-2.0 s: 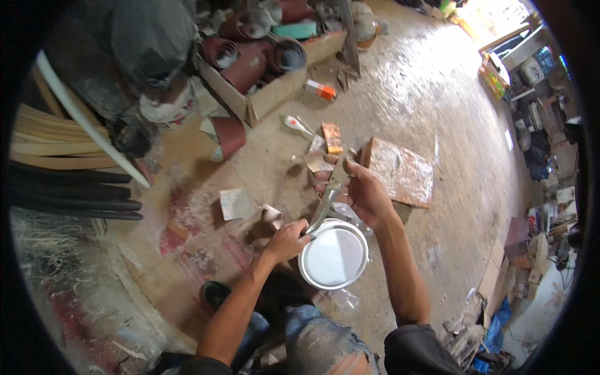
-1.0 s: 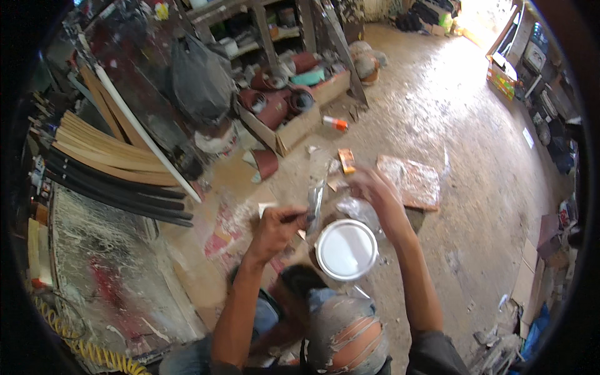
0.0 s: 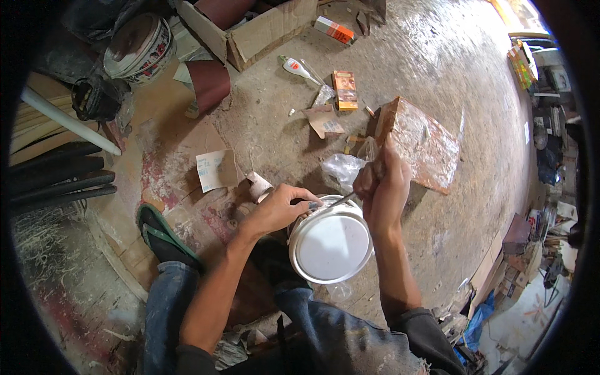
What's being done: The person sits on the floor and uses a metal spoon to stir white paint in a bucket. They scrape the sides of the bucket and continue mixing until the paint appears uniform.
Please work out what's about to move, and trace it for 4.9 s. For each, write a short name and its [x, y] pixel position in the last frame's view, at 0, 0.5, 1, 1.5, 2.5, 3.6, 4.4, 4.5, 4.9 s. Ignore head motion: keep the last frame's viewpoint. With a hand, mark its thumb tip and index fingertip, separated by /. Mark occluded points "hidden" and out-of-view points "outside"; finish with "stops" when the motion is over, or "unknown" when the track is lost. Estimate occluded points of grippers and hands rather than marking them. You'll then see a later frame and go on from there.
flat metal blade tool: [345, 198] [334, 181] [341, 189] [351, 193] [361, 217] [363, 246] [360, 235] [358, 237] [356, 236]
round white plastic lid: [331, 246] [331, 246] [331, 246] [331, 246] [331, 246] [345, 266] [344, 263] [345, 264] [341, 266]
white paint bucket: [330, 239] [332, 239] [339, 250] stops
left hand: [310, 207]/[318, 203] [327, 184]/[326, 173] [335, 195]/[336, 190] [343, 195]/[344, 193] [339, 227]/[346, 218] [343, 251]/[351, 240] [333, 243]/[323, 233] stops
right hand: [395, 141]/[378, 175] [331, 107]/[318, 134] [330, 150]/[323, 154] [344, 154]/[343, 161] [400, 189]/[381, 191] [370, 272]/[373, 256] [375, 260]/[371, 236] [372, 266]/[370, 241] [362, 256]/[362, 244]

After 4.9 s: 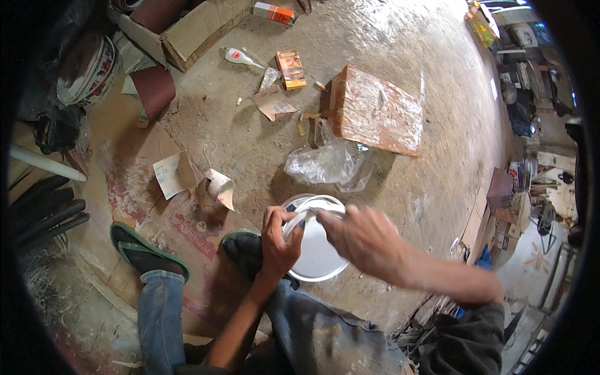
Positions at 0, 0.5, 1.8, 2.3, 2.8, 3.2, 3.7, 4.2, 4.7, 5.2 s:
flat metal blade tool: [323, 215] [306, 187] [411, 249] [383, 210] [298, 161] [292, 164] [287, 166] [283, 167] [195, 277] outside
round white plastic lid: [317, 248] [320, 245] [330, 250] [303, 222] [301, 220] [297, 227] stops
white paint bucket: [315, 236] [312, 231] [318, 242] [297, 217] [300, 215] [296, 219] [297, 223] [299, 221] [314, 222] [289, 202]
left hand: [300, 227]/[291, 218] [297, 186]/[296, 182] [333, 223]/[343, 206] [264, 214]/[268, 189] [265, 198]/[265, 181] [281, 170]/[287, 160] [280, 185]/[283, 171] [279, 163]/[280, 162] [285, 158]/[286, 145] [103, 270]/[113, 248]
right hand: [334, 234]/[332, 222] [271, 159]/[284, 154] [391, 171]/[394, 187] [430, 158]/[404, 180] [365, 96]/[332, 123] [341, 91]/[312, 126] [298, 138]/[295, 153] [275, 117]/[276, 122] [286, 84]/[286, 98] [126, 279]/[118, 296]

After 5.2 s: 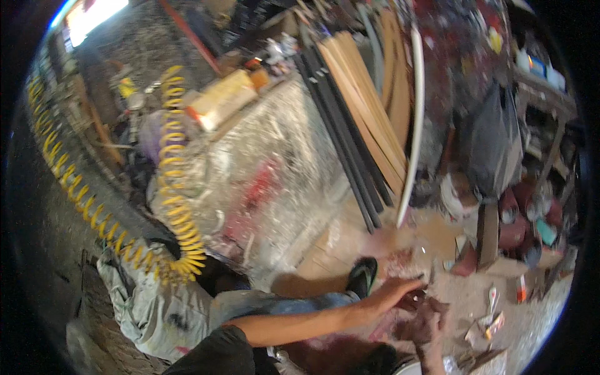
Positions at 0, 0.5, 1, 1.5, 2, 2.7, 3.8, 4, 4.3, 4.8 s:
flat metal blade tool: [298, 270] [181, 155] hidden hidden hidden hidden hidden hidden hidden hidden
round white plastic lid: [409, 370] [409, 370] [409, 370] [409, 370] outside [420, 373] outside outside outside outside
white paint bucket: [407, 367] [407, 367] [407, 367] [407, 367] outside outside outside outside stops
left hand: [419, 289]/[420, 288] [186, 190]/[190, 180] [166, 164]/[171, 163] [355, 294]/[370, 288] [424, 358]/[430, 354] [427, 346]/[433, 341] [431, 350]/[434, 352] stops
right hand: [426, 306]/[426, 306] [411, 346]/[422, 333] [409, 344]/[418, 332] [453, 372]/[463, 362] outside/[438, 362] [434, 365]/[442, 354] [431, 374]/[439, 362] outside/[438, 368] outside outside

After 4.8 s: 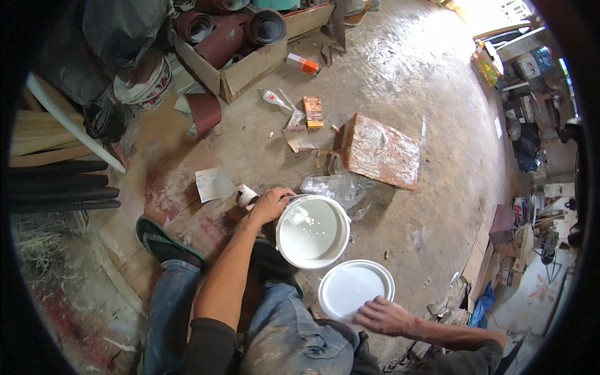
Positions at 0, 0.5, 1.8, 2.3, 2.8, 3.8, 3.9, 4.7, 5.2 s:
round white plastic lid: [356, 292] [372, 255] hidden hidden hidden hidden hidden [353, 265] [353, 265]
left hand: [288, 199]/[292, 195] [183, 253]/[185, 243] [60, 238]/[52, 225] unknown
right hand: [365, 323]/[362, 317] [381, 283]/[383, 279] [154, 346]/[114, 319] [82, 312]/[82, 307] unknown

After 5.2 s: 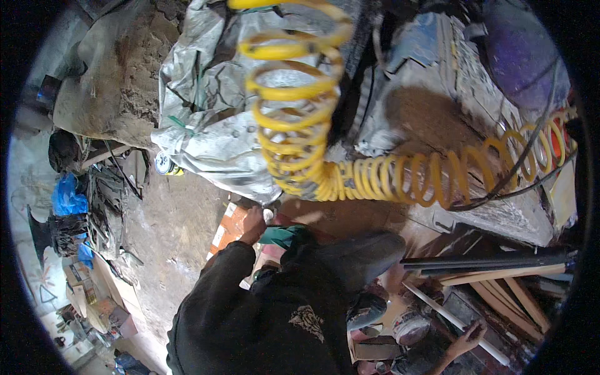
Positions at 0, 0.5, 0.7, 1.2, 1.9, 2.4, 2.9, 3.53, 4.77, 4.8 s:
paint-coated metal spoon: hidden hidden hidden [381, 335] [356, 365] [214, 327] [216, 324] [212, 334] outside outside
left hand: [264, 216]/[262, 215] [275, 215]/[276, 212] [311, 217]/[317, 212] [398, 340]/[404, 340] [455, 260]/[462, 258] [432, 214]/[437, 210] [434, 228]/[436, 221] [420, 303]/[424, 303] outside outside
right hand: [478, 323]/[483, 319] [435, 330]/[439, 324] [389, 305]/[398, 297] [383, 322]/[392, 323] [342, 356]/[344, 355] [227, 319]/[232, 318] [216, 315]/[221, 317] [218, 327]/[222, 322] outside outside

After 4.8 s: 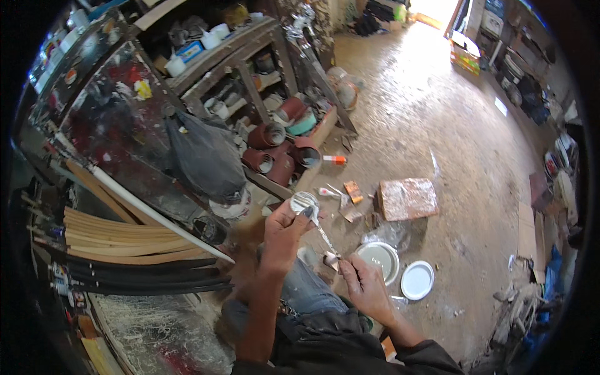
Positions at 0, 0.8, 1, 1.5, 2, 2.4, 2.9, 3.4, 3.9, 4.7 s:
paint-coated metal spoon: [317, 225] [231, 294] [237, 288] [237, 285] [230, 290] [229, 285] [239, 286] [248, 289] [246, 288] [268, 293]
left hand: [310, 214]/[310, 198] [227, 294]/[230, 288] [233, 292]/[233, 287] [242, 289]/[248, 284] [234, 292]/[236, 289] [235, 291]/[236, 286] [235, 281]/[229, 275] [244, 289]/[242, 281] [232, 286]/[235, 283] [246, 288]/[255, 278]
right hand: [345, 263]/[349, 268] [255, 304]/[260, 314] [258, 306]/[262, 313] [256, 302]/[263, 307] [249, 298]/[257, 311] [251, 297]/[255, 305] [254, 291]/[264, 297] [255, 291]/[258, 292] [269, 294]/[272, 293] [300, 303]/[293, 287]

